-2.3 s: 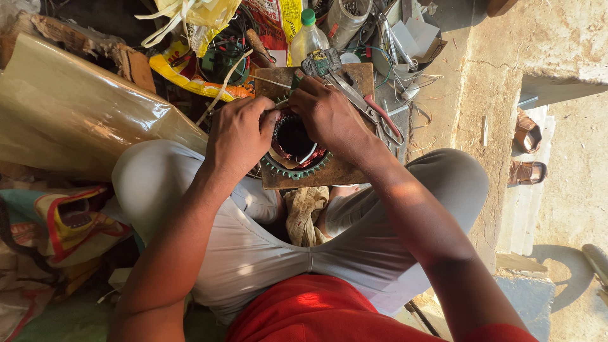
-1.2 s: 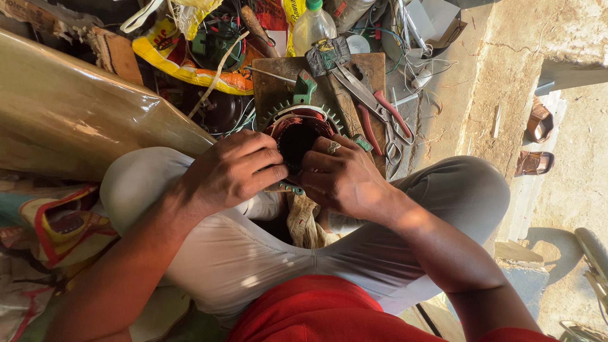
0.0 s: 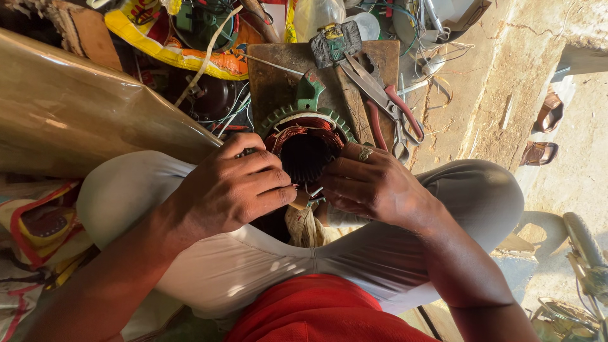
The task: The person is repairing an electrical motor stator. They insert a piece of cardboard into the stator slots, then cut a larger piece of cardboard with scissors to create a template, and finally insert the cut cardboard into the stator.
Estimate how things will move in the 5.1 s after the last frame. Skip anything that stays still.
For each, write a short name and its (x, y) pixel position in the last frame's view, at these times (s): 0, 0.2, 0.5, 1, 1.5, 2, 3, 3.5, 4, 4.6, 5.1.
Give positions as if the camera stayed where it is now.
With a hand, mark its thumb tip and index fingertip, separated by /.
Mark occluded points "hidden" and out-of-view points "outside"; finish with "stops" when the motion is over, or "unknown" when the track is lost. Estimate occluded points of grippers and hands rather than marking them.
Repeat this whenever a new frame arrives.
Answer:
small tan cardboard strip: (299, 200) (297, 203) (298, 201) (297, 201) (299, 200) (298, 200) (292, 198) (289, 199) (291, 203) (294, 208) (284, 191)
left hand: (284, 196)/(291, 191) (284, 195)/(291, 194) (283, 196)/(290, 192) (282, 196)/(288, 193) (282, 192)/(287, 192) (282, 194)/(288, 193) (280, 191)/(282, 190) (274, 189)/(279, 182) (303, 238)/(308, 192) (314, 254)/(298, 194) (293, 224)/(260, 181)
right hand: (332, 207)/(325, 186) (330, 195)/(325, 188) (329, 194)/(324, 184) (326, 194)/(321, 181) (327, 197)/(323, 184) (343, 185)/(327, 162) (321, 190)/(329, 174) (323, 189)/(321, 166) (331, 162)/(333, 157) (350, 200)/(333, 189) (324, 197)/(318, 183)

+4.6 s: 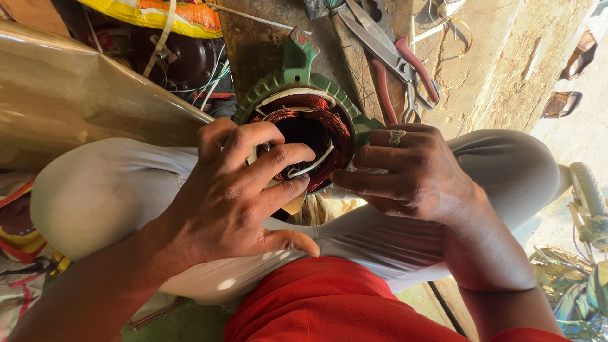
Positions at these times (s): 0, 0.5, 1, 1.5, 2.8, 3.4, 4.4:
small tan cardboard strip: (293, 204) (281, 197) (288, 197) (294, 193) (297, 192) (299, 190) hidden
left hand: (318, 260)/(298, 185) (294, 242)/(250, 182) (276, 212)/(271, 189) (275, 185)/(279, 180) (282, 190)/(284, 181) (279, 189)/(285, 182) (261, 189)/(277, 175)
right hand: (358, 190)/(339, 180) (328, 189)/(321, 175) (324, 182)/(319, 160) (320, 178)/(316, 161) (317, 176)/(315, 154) (305, 201)/(308, 178) (300, 191)/(293, 185)

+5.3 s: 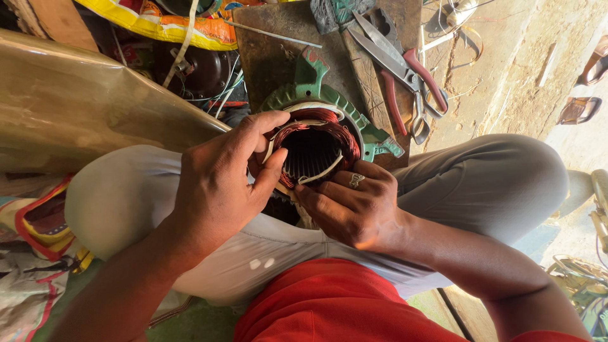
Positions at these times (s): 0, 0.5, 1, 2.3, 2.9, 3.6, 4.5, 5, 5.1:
small tan cardboard strip: (283, 189) (291, 189) (294, 191) hidden hidden hidden (295, 199) stops
left hand: (284, 153)/(282, 113) (282, 164)/(267, 88) (280, 175)/(269, 87) (288, 133)/(277, 125) (312, 123)/(311, 114) (275, 140)/(262, 113) (267, 209)/(278, 192) (267, 206)/(281, 189) (271, 203)/(282, 186)
right hand: (300, 193)/(300, 190) (300, 189)/(302, 180) (315, 190)/(311, 189) (288, 182)/(279, 178) (278, 187)/(277, 182) (286, 188)/(291, 186) (305, 202)/(301, 194) (303, 200)/(297, 184) (298, 196)/(298, 183)

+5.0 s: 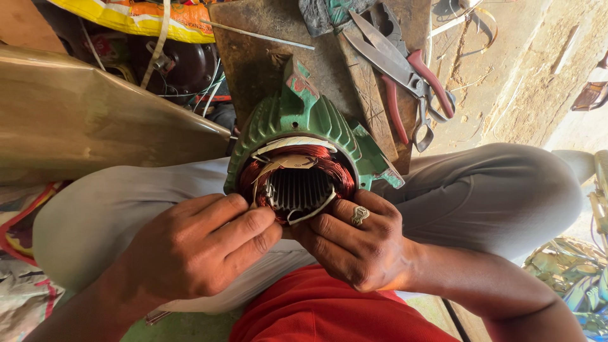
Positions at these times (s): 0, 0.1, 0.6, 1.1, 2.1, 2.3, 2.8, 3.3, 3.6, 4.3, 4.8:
green motor stator with copper windings: (296, 162) (295, 161) (300, 175) (309, 175) (314, 179) (317, 172) (324, 148) (330, 154) (313, 170) (302, 164) (300, 178)
small tan cardboard strip: (287, 232) (286, 231) (281, 225) (275, 219) hidden hidden hidden hidden hidden (292, 190) (292, 190)
left hand: (255, 243)/(271, 224) (260, 239)/(272, 221) (267, 253)/(266, 234) (258, 207)/(264, 203) (268, 215)/(278, 210) (267, 211)/(274, 203) (267, 200)/(279, 188) (272, 184)/(273, 174) (277, 133)/(266, 110) (272, 138)/(263, 113) (278, 169)/(270, 144)
right hand: (296, 236)/(289, 221) (291, 231)/(290, 220) (299, 238)/(293, 234) (296, 222)/(285, 225) (303, 211)/(294, 220) (302, 214)/(292, 218) (304, 206)/(294, 198) (288, 209)/(286, 185) (315, 189)/(302, 185) (295, 141)/(265, 109) (287, 161)/(256, 120)

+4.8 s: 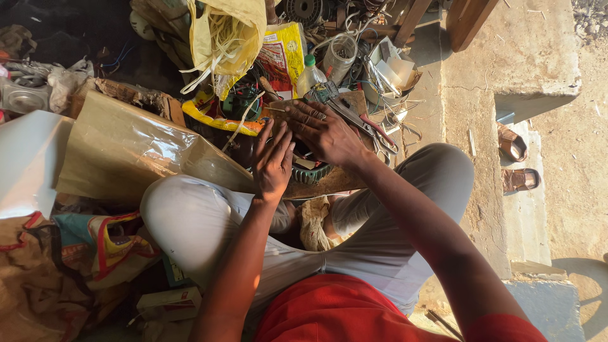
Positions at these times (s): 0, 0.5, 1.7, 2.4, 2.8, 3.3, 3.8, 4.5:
larger tan cardboard piece: hidden hidden hidden hidden (309, 118) (304, 114) (299, 112) (297, 113)
left hand: (293, 143)/(290, 127) (296, 152)/(282, 126) (322, 167)/(321, 156) (321, 174)/(316, 157) (301, 119)/(298, 106) (298, 121)/(294, 100) (299, 122)/(290, 90) (297, 120)/(286, 97)
right hand: (297, 138)/(285, 118) (296, 128)/(284, 117) (334, 147)/(325, 137) (328, 152)/(324, 139) (318, 132)/(318, 120) (312, 121)/(311, 115) (309, 121)/(312, 116) (309, 117)/(307, 113)

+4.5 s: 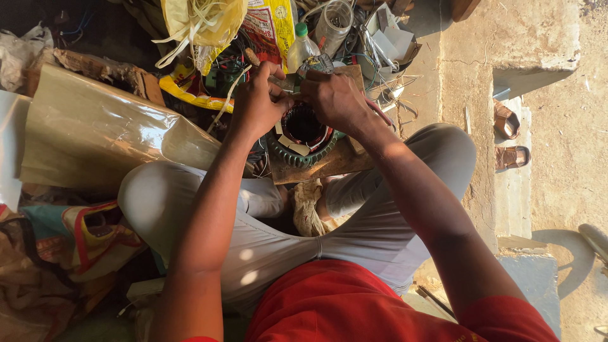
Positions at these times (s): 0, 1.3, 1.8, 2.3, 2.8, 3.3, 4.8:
green motor stator with copper windings: (303, 132) (303, 131) (306, 133) (306, 129) (304, 131) (312, 123) (312, 123)
larger tan cardboard piece: (293, 94) hidden hidden hidden hidden hidden (314, 113)
left hand: (293, 101)/(280, 76) (298, 96)/(301, 91) (302, 100)/(300, 94) (294, 92)/(301, 85) (301, 101)/(308, 86) (306, 106)/(310, 78) (306, 121)/(304, 101)
right hand: (307, 98)/(304, 93) (315, 111)/(319, 99) (311, 103)/(310, 94) (314, 101)/(310, 94) (331, 110)/(335, 92) (372, 90)/(374, 84) (332, 130)/(335, 107)

